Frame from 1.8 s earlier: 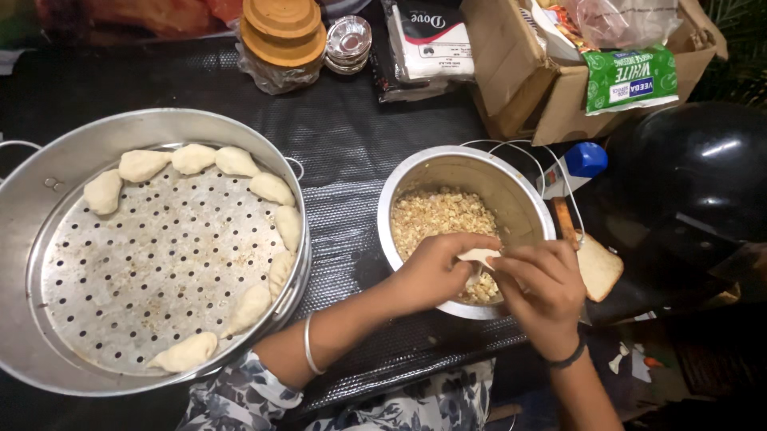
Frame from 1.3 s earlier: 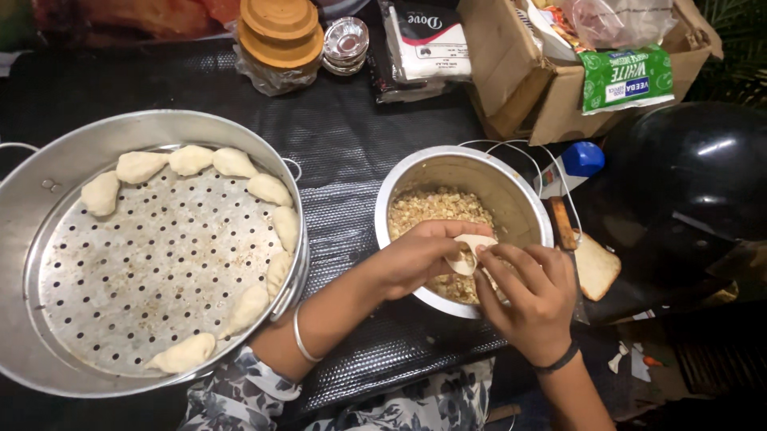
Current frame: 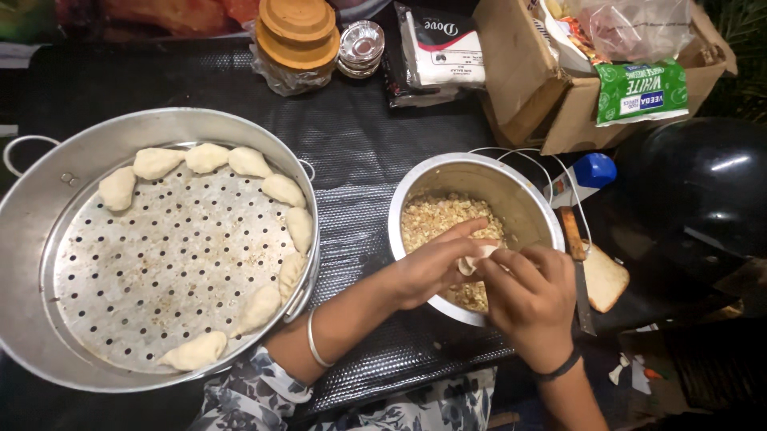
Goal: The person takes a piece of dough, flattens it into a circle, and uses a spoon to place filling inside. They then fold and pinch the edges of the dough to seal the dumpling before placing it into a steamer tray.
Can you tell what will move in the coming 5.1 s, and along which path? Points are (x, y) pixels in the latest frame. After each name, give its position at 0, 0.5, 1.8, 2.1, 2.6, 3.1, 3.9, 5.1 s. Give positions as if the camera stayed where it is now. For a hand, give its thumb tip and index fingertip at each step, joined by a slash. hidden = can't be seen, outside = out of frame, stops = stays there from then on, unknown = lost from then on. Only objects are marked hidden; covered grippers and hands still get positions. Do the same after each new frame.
dough dumpling: (476, 259) (474, 261) (474, 313) (491, 296) (482, 290) (482, 300) (540, 329) (70, 198)
left hand: (477, 244)/(488, 223) (455, 210)/(490, 224) (462, 231)/(511, 245) (459, 231)/(508, 248) (449, 223)/(501, 237) (434, 220)/(499, 230) (495, 336)/(505, 291) (80, 194)/(68, 193)
right hand: (489, 277)/(483, 260) (487, 270)/(484, 255) (480, 322)/(477, 302) (476, 326)/(474, 312) (457, 344)/(464, 297) (468, 407)/(461, 310) (515, 335)/(551, 325) (434, 328)/(441, 326)

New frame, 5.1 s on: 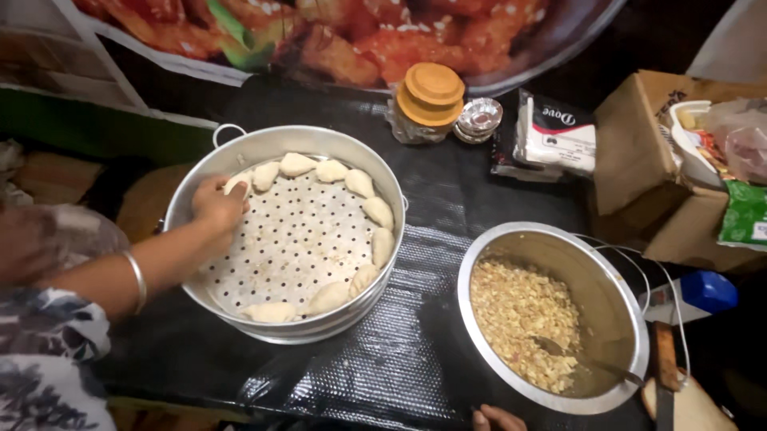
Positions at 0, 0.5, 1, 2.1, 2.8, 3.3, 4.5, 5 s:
dough dumpling: (237, 183) (243, 183) (243, 199) stops
dough wrapper dumpling: hidden (187, 193) hidden (157, 238) outside (506, 426) (470, 422) (449, 400)
left hand: (244, 182)/(238, 180) (254, 189)/(233, 177) (229, 176)/(214, 168) (177, 240)/(172, 222) outside/(480, 407) (479, 372)/(493, 381) (451, 381)/(500, 408) (443, 377)/(462, 387)
right hand: (477, 401)/(485, 403) (462, 412)/(470, 412) (458, 416)/(466, 414) (462, 424)/(470, 422) outside/(491, 414) outside (493, 426)/(501, 396) (562, 389)/(561, 357)

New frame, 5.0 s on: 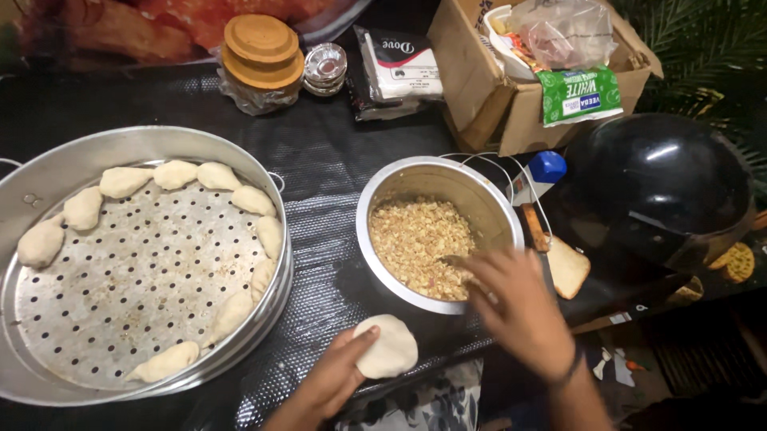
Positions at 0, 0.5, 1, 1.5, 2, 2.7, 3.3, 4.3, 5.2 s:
dough wrapper dumpling: (385, 346) (362, 329) (357, 310) (408, 237) (442, 229) (430, 221) (441, 234) (452, 244) (463, 251)
metal spoon: (458, 261) (455, 264) (451, 268) (483, 222) (459, 216) (493, 215) hidden hidden hidden
left hand: (373, 330)/(392, 330) (340, 315)/(362, 310) (332, 299)/(357, 287) (386, 220)/(413, 213) (420, 212)/(449, 208) (413, 207)/(432, 202) (426, 213)/(453, 215) (454, 240)/(467, 235) (470, 258)/(482, 250)
right hand: (470, 296)/(463, 270) (461, 281)/(452, 279) (465, 268)/(447, 263) (502, 229)/(485, 222) (489, 248)/(473, 218) (525, 261)/(515, 229) (471, 239)/(466, 213) (483, 267)/(476, 244) (489, 249)/(487, 239)

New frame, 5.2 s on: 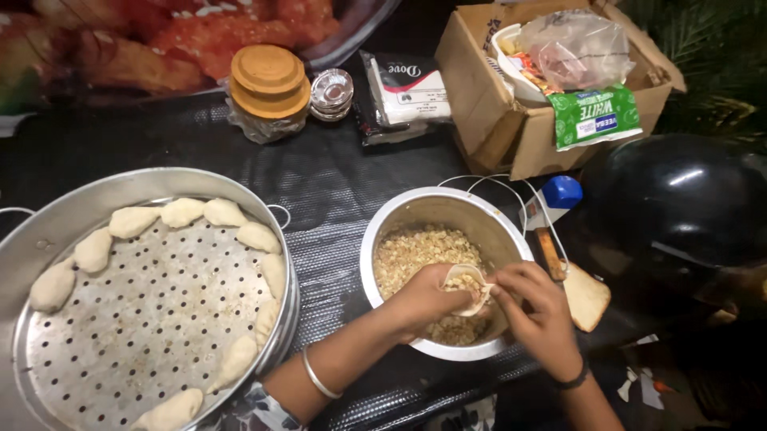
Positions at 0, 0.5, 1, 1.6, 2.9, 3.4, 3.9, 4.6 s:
dough wrapper dumpling: (465, 290) (463, 284) (461, 288) (466, 290) (470, 291) (470, 291) (464, 283) (440, 300)
left hand: (473, 297)/(486, 288) (470, 285)/(478, 273) (465, 294)/(478, 278) (468, 287)/(482, 276) (465, 295)/(487, 276) (456, 300)/(478, 254) (457, 264)/(474, 256) (438, 245)/(465, 254)
right hand: (492, 288)/(490, 277) (493, 298)/(490, 283) (482, 302)/(482, 286) (487, 301)/(484, 287) (476, 307)/(477, 294) (475, 308)/(473, 294) (467, 305)/(464, 288) (442, 316)/(443, 299)

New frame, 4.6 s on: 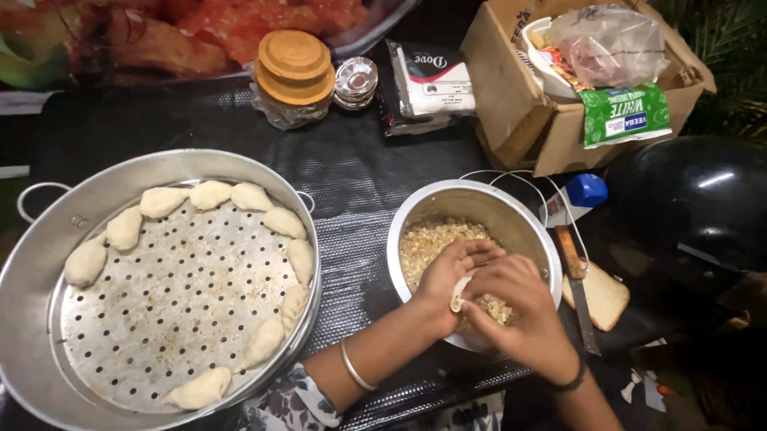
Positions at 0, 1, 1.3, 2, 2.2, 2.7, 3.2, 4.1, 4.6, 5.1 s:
dough wrapper dumpling: (463, 292) (467, 283) (465, 282) (458, 280) (469, 279) (471, 299) (516, 301) (190, 292) (74, 335) hidden
left hand: (460, 238)/(487, 248) (453, 234)/(487, 250) (449, 232)/(481, 249) (437, 235)/(471, 245) (443, 242)/(481, 252) (450, 249)/(498, 235) (461, 246)/(500, 263) (209, 316)/(208, 274) (96, 354)/(80, 313) (79, 289)/(79, 275)
right hand: (467, 308)/(470, 291) (468, 309)/(465, 295) (460, 311)/(459, 292) (443, 341)/(445, 291) (454, 342)/(449, 281) (496, 313)/(490, 288) (529, 315)/(528, 276) (456, 343)/(460, 347) (458, 336)/(460, 339) (458, 345)/(458, 347)

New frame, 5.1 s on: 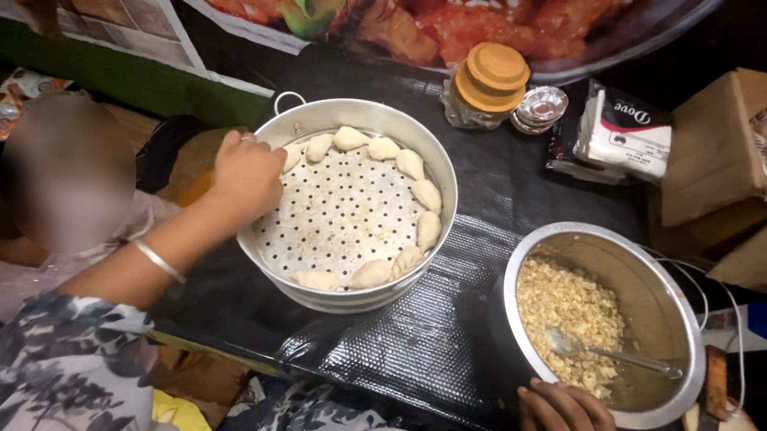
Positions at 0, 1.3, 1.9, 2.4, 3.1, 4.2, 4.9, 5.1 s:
dough wrapper dumpling: hidden (269, 185) (269, 185) (266, 186) (233, 171) hidden hidden hidden
flat round dough wrapper: hidden (232, 176) (235, 161) (226, 154) (508, 339) (617, 327) (582, 255) (590, 279)
left hand: (269, 178)/(273, 169) (222, 153)/(242, 163) (226, 159)/(221, 135) (210, 159)/(198, 131) (476, 337)/(489, 316) (600, 294)/(642, 321) (577, 236)/(592, 243) (569, 246)/(598, 257)
right hand: (525, 392)/(526, 393) (528, 401)/(527, 398) (321, 230)/(303, 191) (283, 210)/(268, 170) (586, 316)/(521, 299) (638, 324)/(654, 297) (598, 392)/(590, 374) (599, 391)/(583, 380)

